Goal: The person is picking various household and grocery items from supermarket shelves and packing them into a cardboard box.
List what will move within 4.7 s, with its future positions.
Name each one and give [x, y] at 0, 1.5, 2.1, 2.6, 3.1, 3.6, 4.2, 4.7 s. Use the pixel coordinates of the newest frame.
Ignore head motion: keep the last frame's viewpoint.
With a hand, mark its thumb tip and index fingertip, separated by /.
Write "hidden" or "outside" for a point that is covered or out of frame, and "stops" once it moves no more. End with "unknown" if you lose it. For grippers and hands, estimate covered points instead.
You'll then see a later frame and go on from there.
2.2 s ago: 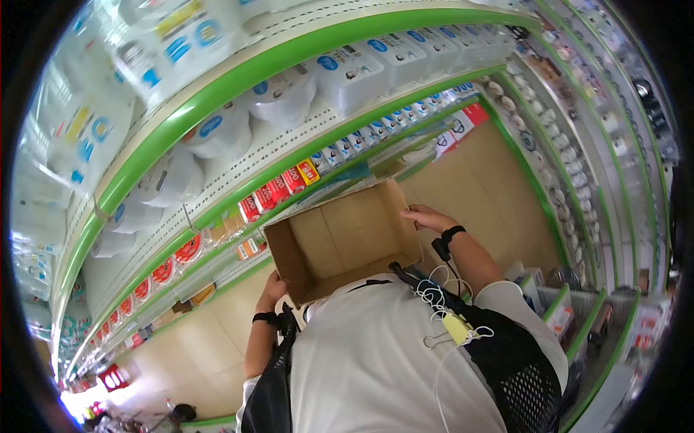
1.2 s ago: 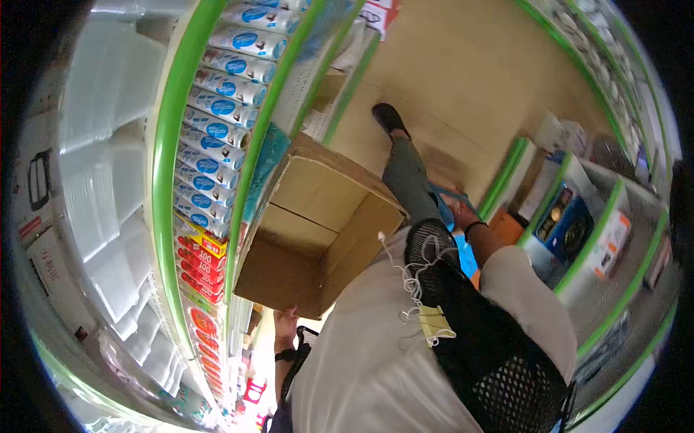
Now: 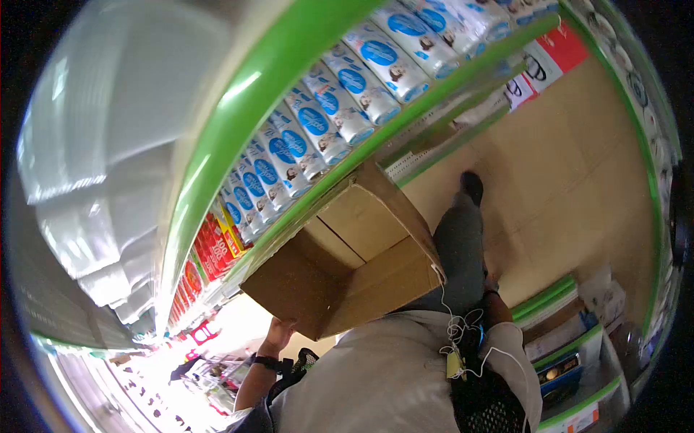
open cardboard box: [342, 254] [343, 266] [345, 267] [335, 294] [335, 301] [330, 287] [340, 271] [335, 273]
left hand: [294, 318]/[293, 305] [292, 307]/[295, 293] [283, 299]/[307, 289] [265, 320]/[290, 314] [265, 319]/[287, 316] [267, 308]/[289, 305] [273, 299]/[291, 290] [238, 319]/[246, 302]
right hand: [473, 276]/[479, 272] [433, 229]/[422, 201] [430, 243]/[417, 213] [426, 266]/[413, 241] [408, 278]/[392, 251] [406, 266]/[391, 242] [414, 244]/[408, 219] [341, 266]/[325, 229]

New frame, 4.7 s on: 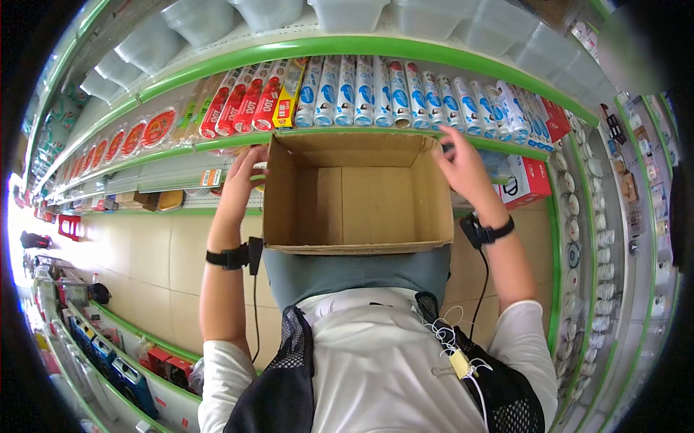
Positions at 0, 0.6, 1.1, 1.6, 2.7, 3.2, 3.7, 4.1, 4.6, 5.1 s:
white and blue bag roll: [383, 92] [374, 89] [390, 99] [369, 160] [345, 240] stops
white and blue bag roll: [364, 91] [364, 91] [364, 91] [364, 91] [364, 91] [362, 89] [381, 131] [353, 197] [345, 224] [344, 225]
left hand: [253, 149]/[265, 149] [270, 161]/[287, 159] [271, 162]/[286, 161] [275, 163]/[292, 158] [277, 166]/[294, 162] stops
right hand: [436, 149]/[444, 127] [380, 119]/[373, 100] [428, 107]/[427, 100] [457, 146]/[449, 134] [356, 178]/[355, 179] [352, 107]/[374, 93] [450, 144]/[435, 126] [378, 185]/[372, 177] [379, 224]/[372, 216] [327, 111]/[340, 101]

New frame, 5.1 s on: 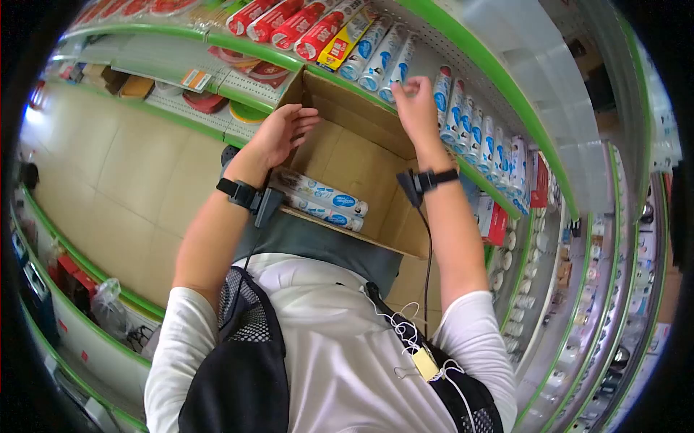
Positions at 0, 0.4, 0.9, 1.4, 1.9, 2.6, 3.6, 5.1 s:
white and blue bag roll: [398, 67] [412, 69] [390, 162] [326, 175] stops
white and blue bag roll: [382, 58] [382, 58] [382, 58] [382, 58] [382, 58] [403, 63] [377, 166] [345, 163]
white and blue bag roll: [364, 49] [364, 49] [364, 49] [364, 49] [364, 49] [391, 46] [382, 147] [350, 134]
left hand: [300, 103]/[317, 110] [301, 104]/[318, 110] [292, 102]/[301, 105] [297, 106]/[308, 110] [344, 95]/[350, 95] [405, 98]/[393, 59] [349, 228]/[343, 184] [270, 170]/[294, 164]
right hand: [392, 80]/[405, 79] [411, 77]/[407, 80] [448, 188]/[435, 169] [364, 192]/[357, 177] [408, 153]/[402, 140] [449, 210]/[444, 199] [426, 162]/[408, 155] [410, 124]/[386, 125]

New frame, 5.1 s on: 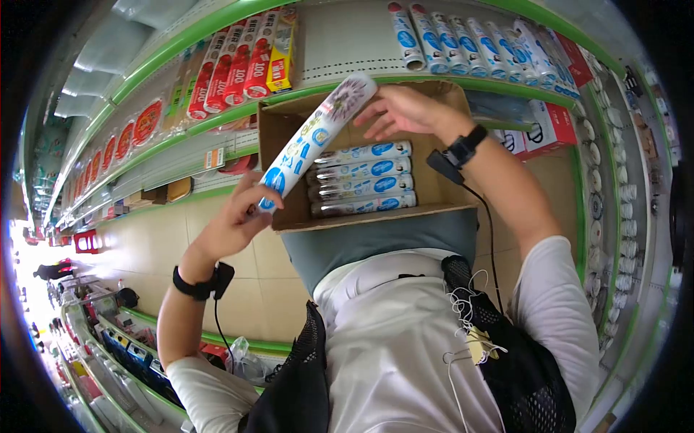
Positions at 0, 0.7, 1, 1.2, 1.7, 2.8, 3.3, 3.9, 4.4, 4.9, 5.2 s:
white and blue bag roll: [317, 141] [363, 133] [357, 133] [358, 142] [387, 156] [353, 137] stops
long yellow wrap box: [282, 49] [282, 49] [282, 49] [282, 49] [282, 49] [282, 49] [282, 49] [282, 49] [285, 46] [314, 56] [351, 119]
left hand: [266, 214]/[278, 200] [341, 137]/[336, 123] [349, 150]/[345, 131] [358, 154]/[348, 151] [374, 162]/[372, 159] [341, 135]/[338, 128] [337, 138]/[338, 138] [283, 89]/[284, 88] [305, 69]/[268, 50] [276, 78]/[283, 74] [256, 140]/[269, 134]
right hand: [370, 88]/[355, 103] [408, 99]/[412, 121] [397, 92]/[403, 118] [391, 100]/[392, 117] [378, 147]/[380, 141] [381, 142]/[373, 127] [397, 130]/[398, 131] [365, 128]/[361, 118] [418, 153]/[409, 141] [457, 143]/[446, 124] [459, 92]/[450, 89]

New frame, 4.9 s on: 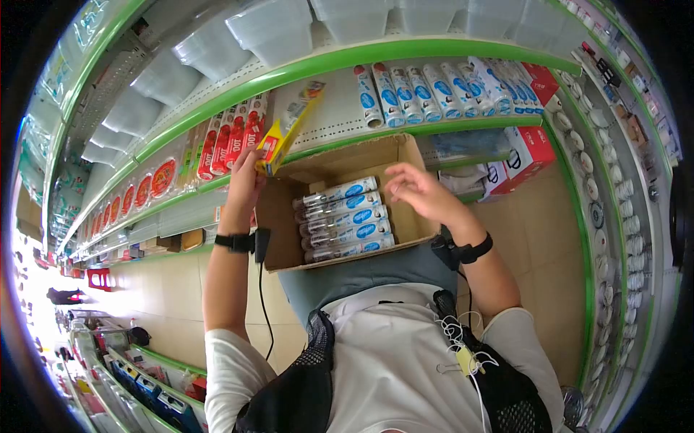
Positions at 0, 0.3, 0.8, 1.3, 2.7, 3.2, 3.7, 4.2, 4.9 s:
long yellow wrap box: [290, 128] [318, 178] [326, 179] [331, 181] [301, 192] stops
red cling film roll: [254, 126] [254, 126] [254, 126] [254, 126] [253, 126] [260, 137] [309, 204] [323, 219] [344, 246]
left hand: [258, 151]/[264, 147] [247, 199]/[257, 194] [266, 188]/[273, 181] [291, 183]/[300, 182] [258, 148]/[232, 142] [225, 166]/[229, 163] [234, 232]/[246, 220] [266, 222]/[277, 217] [232, 172]/[231, 169]
right hand: [395, 187]/[387, 173] [391, 144]/[393, 142] [386, 149]/[382, 154] [365, 172]/[365, 167] [374, 171]/[361, 165] [403, 166]/[390, 161] [398, 157]/[395, 155] [373, 216]/[361, 190] [356, 248]/[343, 235]

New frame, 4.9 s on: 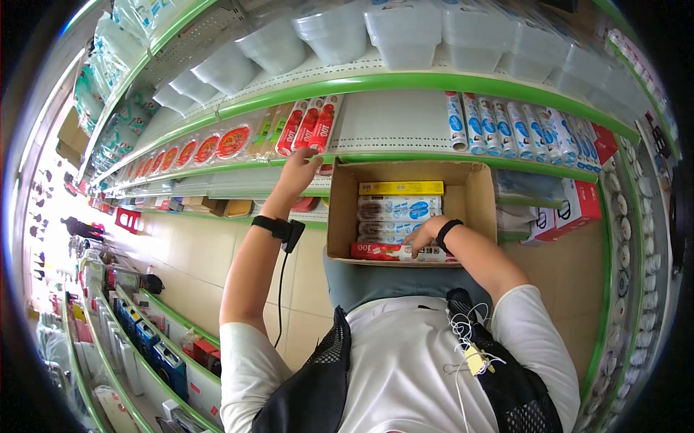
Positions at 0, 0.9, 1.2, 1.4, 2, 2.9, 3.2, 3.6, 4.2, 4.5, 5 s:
red cling film roll: [324, 123] [334, 118] [384, 176] [390, 191] [401, 230] stops
red cling film roll: [307, 124] [307, 124] [307, 124] [307, 124] [307, 124] [314, 120] [348, 139] [382, 208] [395, 214] stops
red cling film roll: [291, 128] [291, 128] [291, 128] [291, 128] [291, 128] [291, 128] [291, 128] [291, 128] [291, 128] [294, 126] [314, 125]
left hand: [321, 154]/[319, 151] [317, 129]/[312, 138] [317, 179]/[323, 165] [325, 187]/[335, 177] [344, 176]/[348, 168] [314, 139]/[298, 134] [291, 154]/[298, 151] [335, 196]/[341, 185] [304, 168]/[296, 156] [305, 143]/[281, 134] [294, 144]/[293, 146]
right hand: [416, 257]/[404, 241] [425, 214]/[422, 206] [439, 185]/[435, 155] [432, 203]/[414, 174] [434, 229]/[416, 215] [431, 203]/[426, 182] [429, 179]/[425, 154] [408, 219]/[398, 196] [410, 213]/[401, 202] [404, 209]/[399, 195] [414, 193]/[408, 169]

